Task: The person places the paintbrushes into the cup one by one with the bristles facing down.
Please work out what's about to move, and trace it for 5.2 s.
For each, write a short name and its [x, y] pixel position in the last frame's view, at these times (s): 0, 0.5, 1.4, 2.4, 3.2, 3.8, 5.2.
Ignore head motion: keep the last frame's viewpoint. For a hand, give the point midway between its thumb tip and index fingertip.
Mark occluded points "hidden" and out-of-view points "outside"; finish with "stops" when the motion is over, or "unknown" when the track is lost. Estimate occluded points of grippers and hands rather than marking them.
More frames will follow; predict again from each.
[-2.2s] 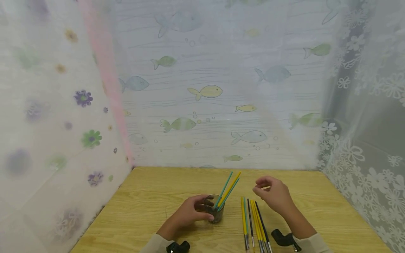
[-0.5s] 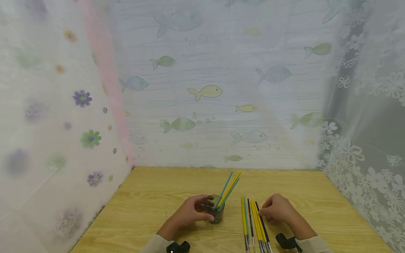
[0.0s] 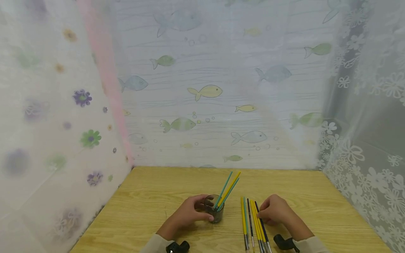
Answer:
dark blue paintbrush: [263, 228] [262, 228] [263, 227] [257, 206] [249, 196] [244, 187] [227, 196]
right hand: [256, 215] [255, 214] [255, 214] [252, 191] [249, 183] [249, 178] [230, 189]

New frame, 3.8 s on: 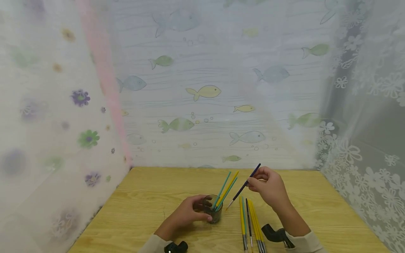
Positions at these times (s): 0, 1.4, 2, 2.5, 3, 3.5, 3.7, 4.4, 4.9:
dark blue paintbrush: [243, 187] [226, 196] stops
right hand: [248, 178] [229, 189] [227, 190] [228, 190] [234, 188] [243, 189] [247, 190] [254, 193] [254, 202]

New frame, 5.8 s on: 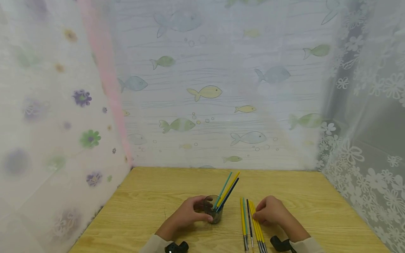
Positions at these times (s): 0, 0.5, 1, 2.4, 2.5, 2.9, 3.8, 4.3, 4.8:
yellow paintbrush: [259, 228] [260, 228] [260, 228] [259, 225] [258, 223] [256, 213] [251, 203] [244, 195] [240, 188]
right hand: [253, 215] [252, 216] [252, 215] [251, 211] [251, 209] [249, 199] [247, 188] [245, 182] [243, 178]

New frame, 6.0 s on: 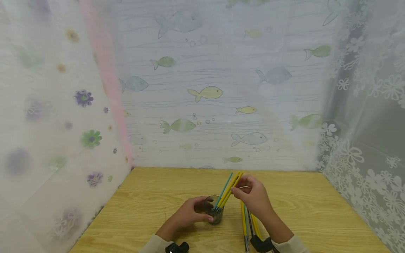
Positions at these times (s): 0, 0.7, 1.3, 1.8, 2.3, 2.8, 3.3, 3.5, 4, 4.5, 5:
right hand: [231, 186] [228, 190] [237, 184] [241, 186] [243, 191] [246, 196] [248, 200] [249, 203] [249, 209] [248, 212] [248, 212]

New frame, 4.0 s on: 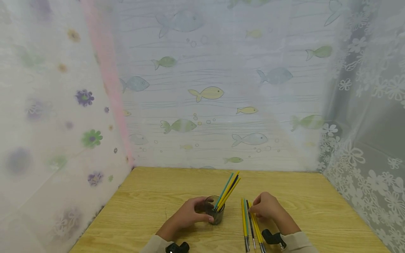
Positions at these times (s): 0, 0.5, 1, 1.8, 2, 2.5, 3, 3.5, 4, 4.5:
yellow paintbrush: [258, 228] [257, 228] [257, 227] [257, 228] [256, 228] [257, 226] [256, 215] [254, 209] [251, 194] [245, 187]
right hand: [249, 209] [249, 212] [249, 212] [247, 212] [247, 211] [248, 203] [249, 193] [251, 187] [252, 176] [252, 173]

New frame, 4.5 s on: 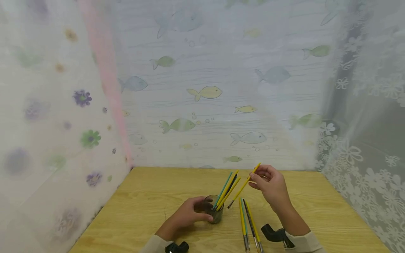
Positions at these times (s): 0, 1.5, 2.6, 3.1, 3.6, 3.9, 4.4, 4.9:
yellow paintbrush: [244, 186] [229, 194] stops
right hand: [250, 172] [234, 184] [237, 181] [245, 177] [248, 182] [250, 189] [252, 197] [251, 201]

